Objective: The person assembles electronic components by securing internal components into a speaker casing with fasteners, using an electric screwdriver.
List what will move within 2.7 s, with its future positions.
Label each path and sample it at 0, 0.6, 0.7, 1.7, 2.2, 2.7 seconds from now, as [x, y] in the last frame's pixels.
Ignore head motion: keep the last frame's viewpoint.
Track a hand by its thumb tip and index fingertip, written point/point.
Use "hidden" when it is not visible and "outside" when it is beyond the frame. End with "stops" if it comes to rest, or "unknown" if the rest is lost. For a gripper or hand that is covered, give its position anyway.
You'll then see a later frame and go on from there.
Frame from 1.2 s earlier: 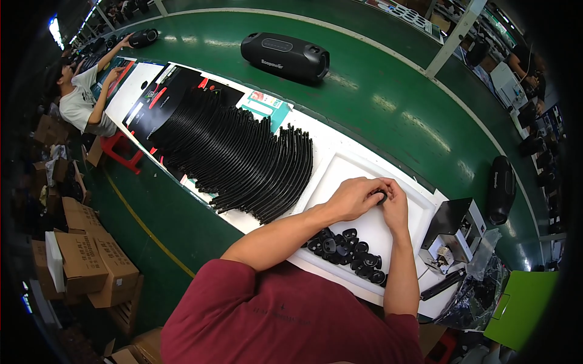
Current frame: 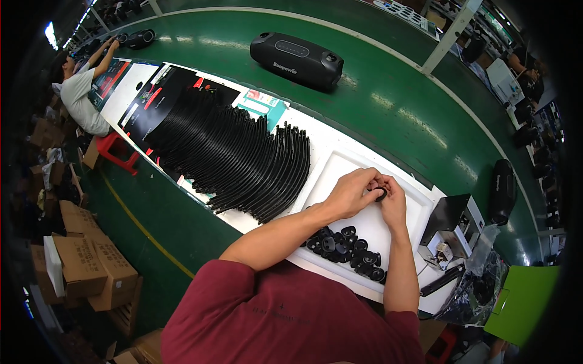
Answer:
small black plastic cap: [381, 193] [366, 123] [362, 114] [364, 71] [368, 74] [369, 87]
small black plastic cap: hidden [392, 196] [390, 196] [392, 200] [389, 196] [285, 57]
left hand: [379, 193]/[379, 185] [390, 198]/[389, 189] [390, 199]/[389, 190] [391, 202]/[390, 194] [379, 194]/[384, 181] [285, 54]/[284, 51]
right hand: [373, 187]/[373, 178] [370, 123]/[370, 119] [367, 113]/[366, 110] [365, 66]/[368, 70] [368, 71]/[367, 81] [370, 85]/[375, 93]

